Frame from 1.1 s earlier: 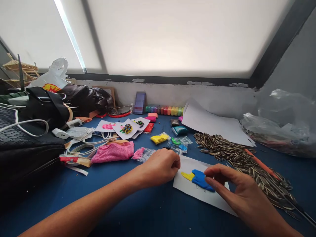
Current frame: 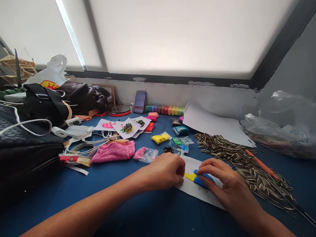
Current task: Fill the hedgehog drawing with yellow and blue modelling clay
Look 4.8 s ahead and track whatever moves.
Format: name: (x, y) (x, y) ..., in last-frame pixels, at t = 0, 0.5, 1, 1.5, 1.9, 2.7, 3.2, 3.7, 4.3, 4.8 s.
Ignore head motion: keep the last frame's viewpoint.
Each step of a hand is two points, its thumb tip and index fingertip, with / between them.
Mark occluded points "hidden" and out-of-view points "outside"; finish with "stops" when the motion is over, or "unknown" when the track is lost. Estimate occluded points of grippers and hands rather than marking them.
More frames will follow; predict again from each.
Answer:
paper with clay hedgehog drawing: (201, 186) (201, 186) (201, 186) (201, 186) (201, 186) (212, 188) (213, 189) (223, 201) (221, 202) (214, 200)
tiny black clay eye: (197, 173) hidden hidden hidden (196, 176) (211, 190) stops
left hand: (178, 181)/(181, 182) (178, 182)/(182, 182) (177, 180)/(181, 182) (177, 180)/(180, 181) (177, 179)/(180, 181) (188, 172)/(186, 177) (187, 161)/(184, 166) (193, 165)/(188, 169) (194, 169)/(193, 173) (188, 170)/(189, 176)
right hand: (198, 173)/(197, 177) (196, 172)/(192, 175) (196, 173)/(193, 177) (198, 174)/(191, 175) (210, 178)/(192, 174) (224, 170)/(206, 159) (209, 176)/(207, 165) (223, 173)/(216, 171) (220, 176)/(207, 174) (228, 194)/(206, 191)

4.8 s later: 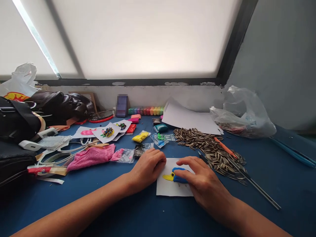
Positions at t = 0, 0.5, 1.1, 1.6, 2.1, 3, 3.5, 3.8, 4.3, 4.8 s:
clear bag of black clay: (141, 150) (141, 150) (141, 150) (141, 150) (141, 150) (160, 157) (171, 172) (172, 173) (171, 174) (173, 170)
left hand: (163, 161)/(164, 166) (164, 162)/(165, 166) (164, 161)/(165, 166) (168, 155)/(162, 162) (187, 176)/(179, 195) (167, 149)/(163, 153) (176, 164)/(171, 171) (176, 165)/(174, 173) (179, 171)/(179, 172) (176, 170)/(176, 164)
right hand: (192, 173)/(175, 174) (186, 176)/(172, 176) (188, 176)/(171, 172) (191, 170)/(176, 162) (177, 182)/(182, 188) (183, 162)/(185, 171) (180, 167)/(179, 171) (181, 172)/(182, 174) (180, 169)/(177, 175) (183, 166)/(179, 169)

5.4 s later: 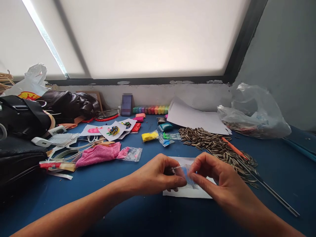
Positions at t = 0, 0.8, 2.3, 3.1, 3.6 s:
clear bag of black clay: (182, 175) (166, 152) (163, 146) stops
bag of yellow clay: (150, 136) (150, 136) (152, 137) (160, 140) (161, 139)
left hand: (187, 185)/(185, 187) (173, 151)/(168, 153) (148, 141)/(152, 137) (159, 146)/(157, 144) (159, 132)/(160, 132)
right hand: (188, 172)/(193, 178) (190, 167)/(196, 189) (193, 163)/(191, 171) (190, 166)/(189, 172) (191, 167)/(188, 174)

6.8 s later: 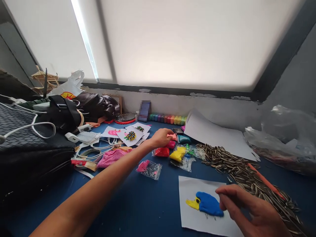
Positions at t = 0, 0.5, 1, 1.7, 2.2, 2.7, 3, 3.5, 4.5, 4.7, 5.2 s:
bag of red clay: (161, 152) (161, 152) (164, 155) (173, 145) (204, 186) (203, 187) (203, 189) (202, 188) (218, 182) (212, 181) (213, 187)
left hand: (174, 139)/(173, 135) (170, 143)/(169, 138) (166, 149)/(164, 145) (182, 149)/(177, 140) (224, 193)/(204, 173) (219, 189)/(212, 184) (222, 191)/(215, 185) (222, 186)/(210, 188) (226, 199)/(213, 194) (225, 202)/(220, 211) (219, 198)/(215, 212)

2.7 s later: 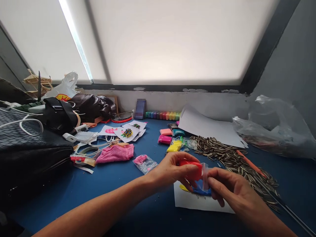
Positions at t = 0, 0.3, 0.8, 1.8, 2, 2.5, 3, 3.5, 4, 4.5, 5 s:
bag of red clay: (194, 172) (194, 173) (193, 172) (207, 166) (202, 165) (202, 170) (197, 166) (193, 163) (194, 163) (203, 165) (200, 174)
left hand: (204, 168)/(200, 167) (206, 169)/(203, 168) (206, 165)/(199, 170) (210, 176)/(201, 174) (209, 178)/(205, 186) (205, 176)/(201, 187) (207, 184)/(199, 190) (206, 186)/(198, 191) (207, 186)/(200, 194) (203, 176)/(198, 188) (205, 182)/(206, 175)
right hand: (204, 177)/(203, 187) (203, 177)/(201, 184) (203, 175)/(199, 186) (206, 178)/(212, 191) (203, 182)/(210, 195) (205, 180)/(209, 198) (205, 185)/(208, 201) (205, 185)/(206, 198) (204, 186)/(205, 201) (213, 171)/(216, 190) (211, 173)/(212, 188)

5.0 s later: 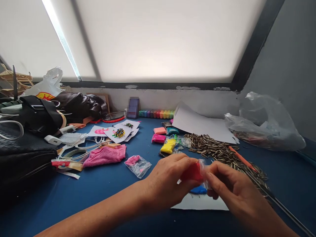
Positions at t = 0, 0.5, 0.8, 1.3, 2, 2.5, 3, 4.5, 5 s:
bag of yellow clay: (168, 146) (168, 146) (168, 146) (168, 146) (168, 146) (168, 146) (178, 142) (174, 142) (174, 142)
bag of red clay: (195, 172) (190, 172) (189, 173) (189, 173) (188, 174) (160, 146) hidden (156, 149) (156, 149)
left hand: (199, 181)/(200, 173) (196, 180)/(197, 173) (195, 180)/(194, 174) (204, 182)/(203, 175) (202, 183)/(195, 177) (164, 148)/(167, 145) (170, 155)/(180, 148) (206, 171)/(197, 175) (207, 172)/(199, 181)
right hand: (204, 171)/(206, 187) (204, 178)/(200, 176) (207, 177)/(196, 174) (205, 177)/(200, 178) (205, 180)/(203, 185) (209, 167)/(207, 176) (206, 164)/(206, 174) (206, 168)/(201, 176) (200, 177)/(197, 180)

